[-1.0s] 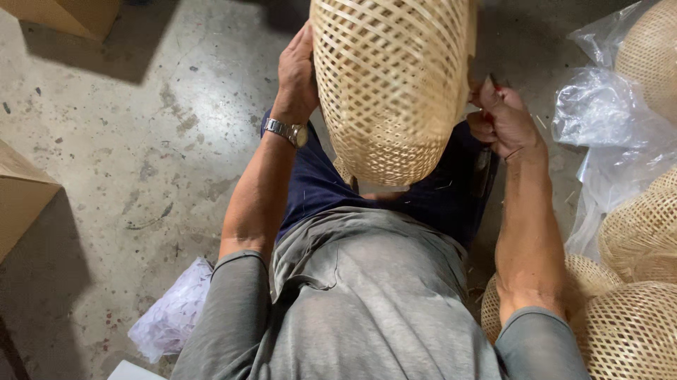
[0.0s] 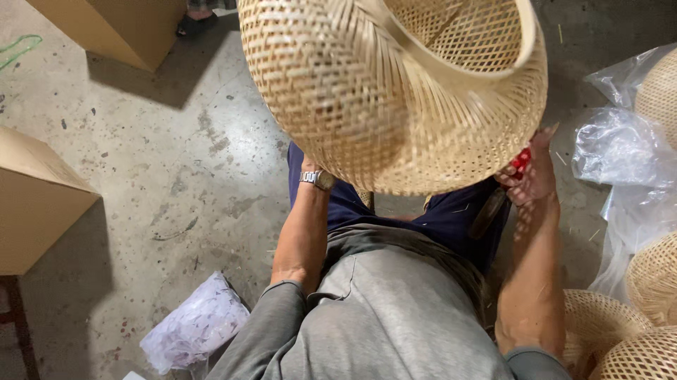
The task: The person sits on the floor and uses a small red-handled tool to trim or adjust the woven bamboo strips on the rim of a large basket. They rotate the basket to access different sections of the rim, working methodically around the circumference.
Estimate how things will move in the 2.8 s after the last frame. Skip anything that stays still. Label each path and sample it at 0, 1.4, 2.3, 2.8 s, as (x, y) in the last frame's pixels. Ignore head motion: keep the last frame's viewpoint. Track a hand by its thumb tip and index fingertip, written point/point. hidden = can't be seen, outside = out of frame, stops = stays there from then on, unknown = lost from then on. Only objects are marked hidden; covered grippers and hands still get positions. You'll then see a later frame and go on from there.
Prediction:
large woven bamboo basket: (394, 79) (460, 88) (500, 93) (500, 86)
red trimming tool with long dark handle: (513, 174) (630, 190) (650, 201) (579, 227)
left hand: (305, 111)/(335, 96) (307, 122)/(338, 110) (327, 108)/(338, 86) (330, 100)/(342, 77)
right hand: (551, 132)/(508, 135) (608, 179)/(655, 99) (531, 169)/(564, 153) (490, 209)/(489, 201)

